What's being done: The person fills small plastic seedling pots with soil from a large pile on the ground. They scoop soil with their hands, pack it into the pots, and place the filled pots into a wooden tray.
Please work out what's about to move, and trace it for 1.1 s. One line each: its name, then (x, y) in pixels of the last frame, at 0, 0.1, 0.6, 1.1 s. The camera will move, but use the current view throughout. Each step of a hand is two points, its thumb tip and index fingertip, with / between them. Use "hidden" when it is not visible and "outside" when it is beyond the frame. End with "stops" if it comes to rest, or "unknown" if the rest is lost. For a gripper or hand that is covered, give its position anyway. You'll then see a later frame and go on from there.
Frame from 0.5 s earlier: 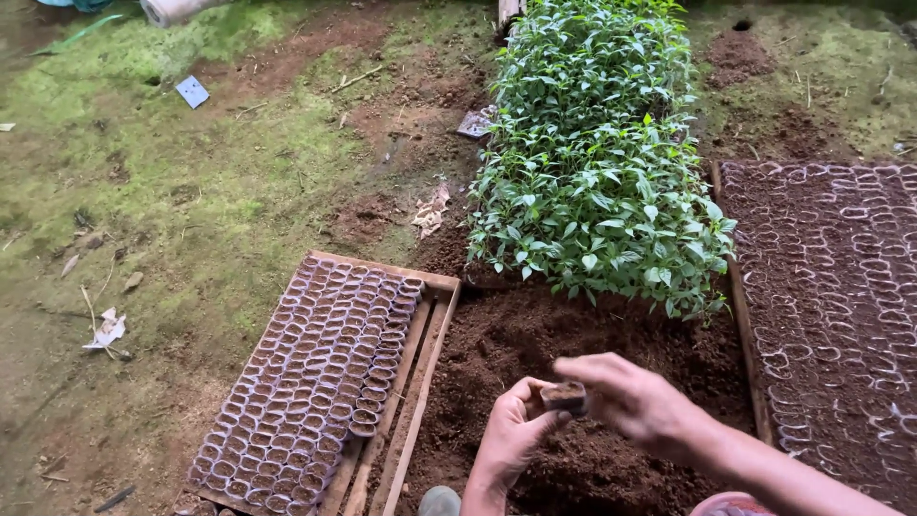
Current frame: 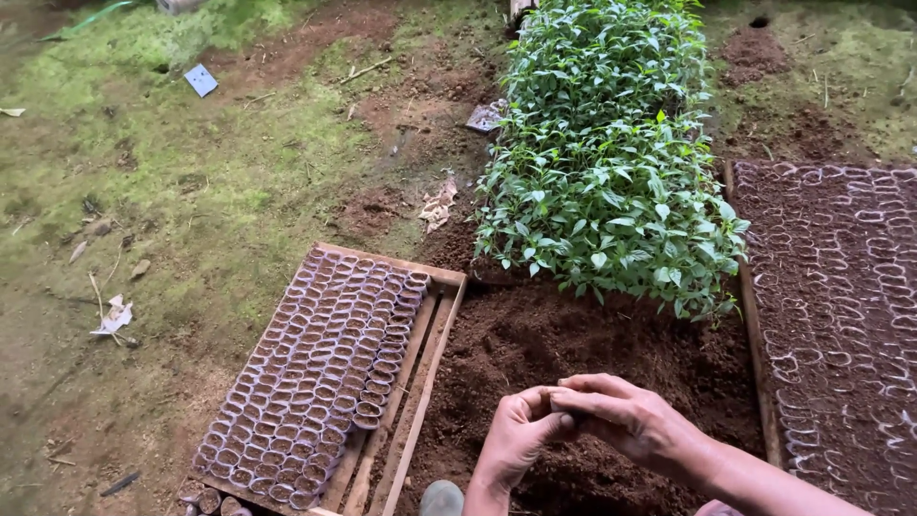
small soil-filled plastic seedling pot: (563, 409) (562, 409) (551, 311) (263, 364)
left hand: (577, 416)/(578, 396) (576, 418)/(578, 397) (556, 332)/(559, 300) (289, 379)/(278, 364)
right hand: (585, 424)/(556, 397) (584, 426)/(556, 400) (625, 353)/(594, 288) (652, 368)/(619, 315)

